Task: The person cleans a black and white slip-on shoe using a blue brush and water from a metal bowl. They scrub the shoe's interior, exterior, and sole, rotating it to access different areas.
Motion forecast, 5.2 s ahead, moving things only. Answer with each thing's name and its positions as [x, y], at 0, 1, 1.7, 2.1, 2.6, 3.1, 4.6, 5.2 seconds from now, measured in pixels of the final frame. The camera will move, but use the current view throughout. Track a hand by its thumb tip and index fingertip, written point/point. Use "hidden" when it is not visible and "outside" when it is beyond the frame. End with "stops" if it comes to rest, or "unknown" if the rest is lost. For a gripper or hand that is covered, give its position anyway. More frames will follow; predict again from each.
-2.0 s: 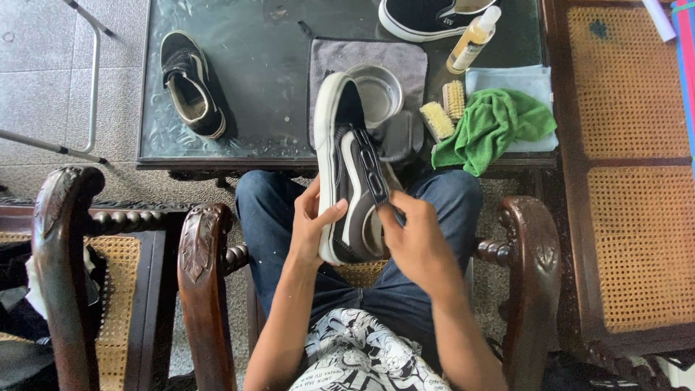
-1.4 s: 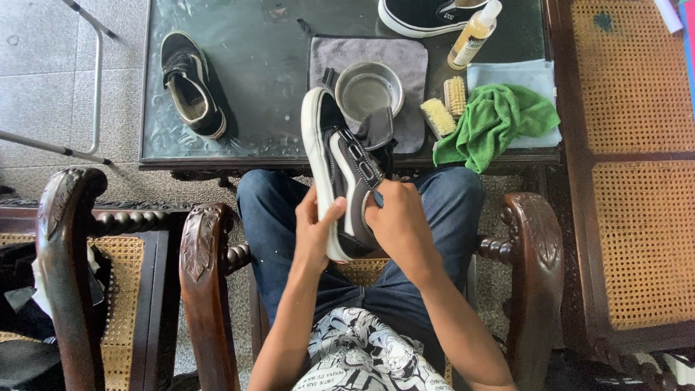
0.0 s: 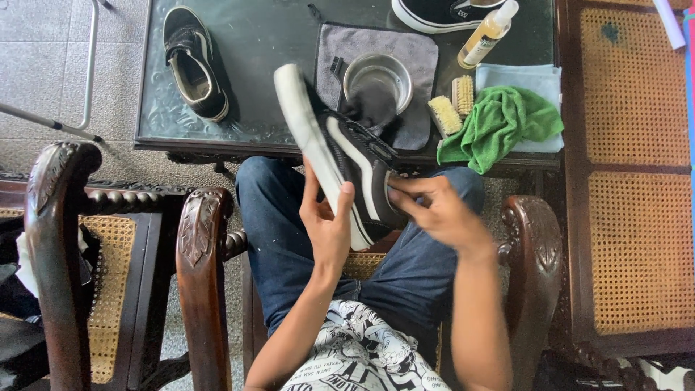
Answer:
black sneaker with white stripe and straps: [341, 161] [332, 165] [333, 170] [335, 169] [330, 163] [340, 162] [329, 186] [329, 192]
blue long-handled brush: hidden [401, 167] [395, 165] [378, 167] [396, 177] [396, 206] [351, 228] [334, 237]
left hand: [346, 186]/[305, 154] [329, 176]/[313, 169] [335, 183]/[315, 175] [333, 185]/[321, 175] [318, 189]/[312, 170] [331, 199]/[320, 172] [290, 188]/[349, 172] [304, 195]/[368, 189]
right hand: [383, 193]/[371, 196] [416, 184]/[391, 150] [403, 175]/[391, 167] [394, 187]/[373, 171] [420, 182]/[415, 169] [415, 230]/[408, 227] [351, 259]/[355, 246] [329, 249]/[333, 245]

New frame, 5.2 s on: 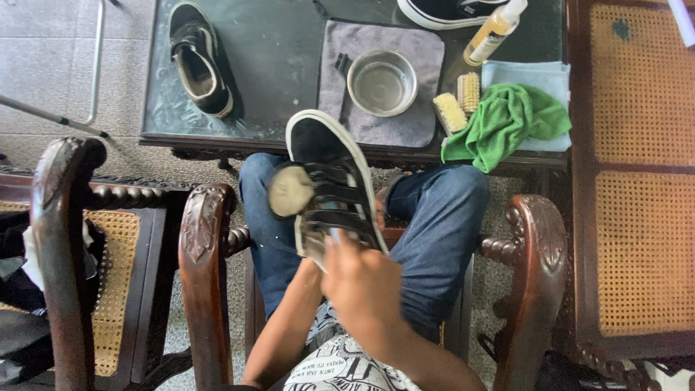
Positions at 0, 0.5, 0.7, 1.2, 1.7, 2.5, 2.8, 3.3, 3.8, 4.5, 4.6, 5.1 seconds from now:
black sneaker with white stripe and straps: [331, 188] [319, 184] [328, 180] [383, 134] [355, 140] [382, 161] [384, 170] [387, 174] [407, 178] [387, 170] [384, 167] [366, 162]
blue long-handled brush: [336, 232] [326, 201] hidden hidden hidden hidden [436, 188] [443, 195] [452, 204] [442, 242] [436, 239] [411, 244]
left hand: [306, 191]/[371, 185] [284, 168]/[336, 169] [305, 161]/[345, 175] [399, 179]/[337, 114] [381, 154]/[313, 129] [403, 169]/[352, 145] [391, 171]/[381, 162] [398, 174]/[391, 167] [402, 182]/[406, 180] [372, 180]/[384, 180] [368, 178]/[381, 180] [347, 173]/[370, 179]
right hand: [330, 245]/[334, 240] [329, 232]/[338, 202] [337, 219]/[338, 184] [423, 178]/[419, 175] [409, 172]/[394, 159] [414, 167]/[402, 171] [420, 174]/[414, 192] [415, 163]/[411, 163] [436, 191]/[428, 206] [471, 248]/[441, 239] [469, 246]/[437, 239] [448, 256]/[421, 246]

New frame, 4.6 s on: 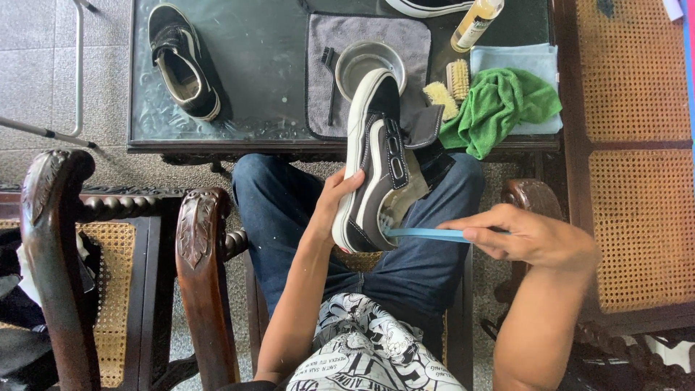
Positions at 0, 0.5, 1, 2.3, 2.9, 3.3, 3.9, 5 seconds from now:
black sneaker with white stripe and straps: [378, 163] [359, 159] [379, 180] [341, 156] [336, 144] [327, 142] [342, 152] [286, 164]
blue long-handled brush: [434, 232] [407, 235] [418, 264] [395, 233] [415, 204] [420, 218] [423, 215] [383, 208]
left hand: [363, 175]/[376, 176] [341, 172]/[365, 176] [356, 190]/[382, 191] [327, 167]/[341, 166] [354, 178]/[339, 150] [357, 178]/[328, 140] [342, 180]/[341, 159] [282, 196]/[293, 181]
right hand: [468, 237]/[435, 231] [448, 248]/[419, 240] [468, 289]/[436, 262] [460, 253]/[451, 230] [453, 220]/[446, 200] [449, 242]/[434, 218] [465, 242]/[440, 218] [427, 237]/[417, 215]

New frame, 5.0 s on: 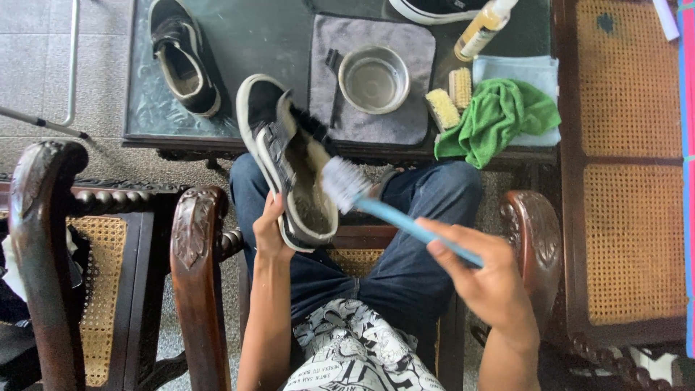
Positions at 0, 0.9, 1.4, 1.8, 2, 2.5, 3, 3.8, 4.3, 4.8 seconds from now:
black sneaker with white stripe and straps: [288, 165] [248, 199] [252, 189] [268, 144] [271, 142] [302, 128] [354, 147] [355, 164] [337, 139] [339, 156]
blue long-handled brush: [400, 219] [283, 61] stops
small black brush: [335, 85] [335, 85] [329, 98] [372, 107] [409, 161] [314, 174] hidden hidden [367, 177] hidden
left hand: [282, 197]/[294, 182] [210, 219]/[241, 190] [207, 204]/[245, 178] [223, 160]/[263, 140] [231, 158]/[273, 134] [256, 165]/[324, 153] [323, 176]/[365, 169] [327, 178]/[360, 162] [315, 155]/[329, 134] [313, 154]/[338, 144]
right hand: [430, 246]/[421, 223] [299, 109]/[304, 85] [327, 123]/[331, 97] [383, 148]/[377, 136] [427, 210]/[410, 198] [350, 224]/[333, 178] [386, 210]/[368, 182] [396, 240]/[381, 205] [386, 210]/[364, 189] [377, 216]/[355, 184]

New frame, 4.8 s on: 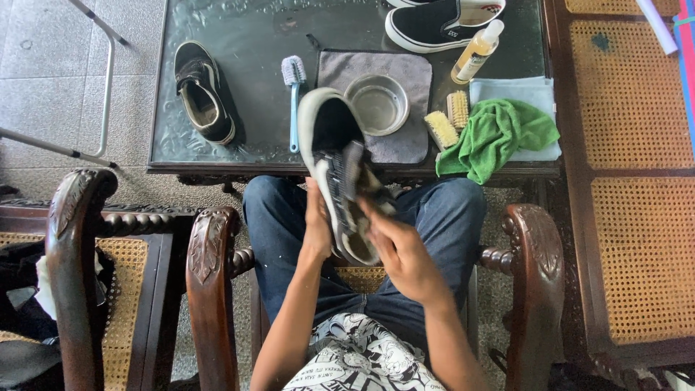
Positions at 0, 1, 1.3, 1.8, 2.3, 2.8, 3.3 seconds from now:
black sneaker with white stripe and straps: [340, 176] [354, 178] [358, 180] [360, 178] [346, 174] [330, 169] [309, 166]
small black brush: hidden hidden hidden hidden hidden [377, 208] [356, 207]
left hand: [315, 175]/[340, 165] [330, 175]/[351, 168] [333, 182]/[349, 175] [342, 175]/[348, 172] [321, 186]/[359, 187] [307, 192]/[338, 176] [272, 182]/[321, 165]
right hand: [372, 229]/[351, 201] [376, 223]/[355, 197] [381, 219]/[362, 209] [369, 220]/[368, 186] [383, 236]/[378, 201] [384, 233]/[378, 201] [383, 249]/[367, 220]

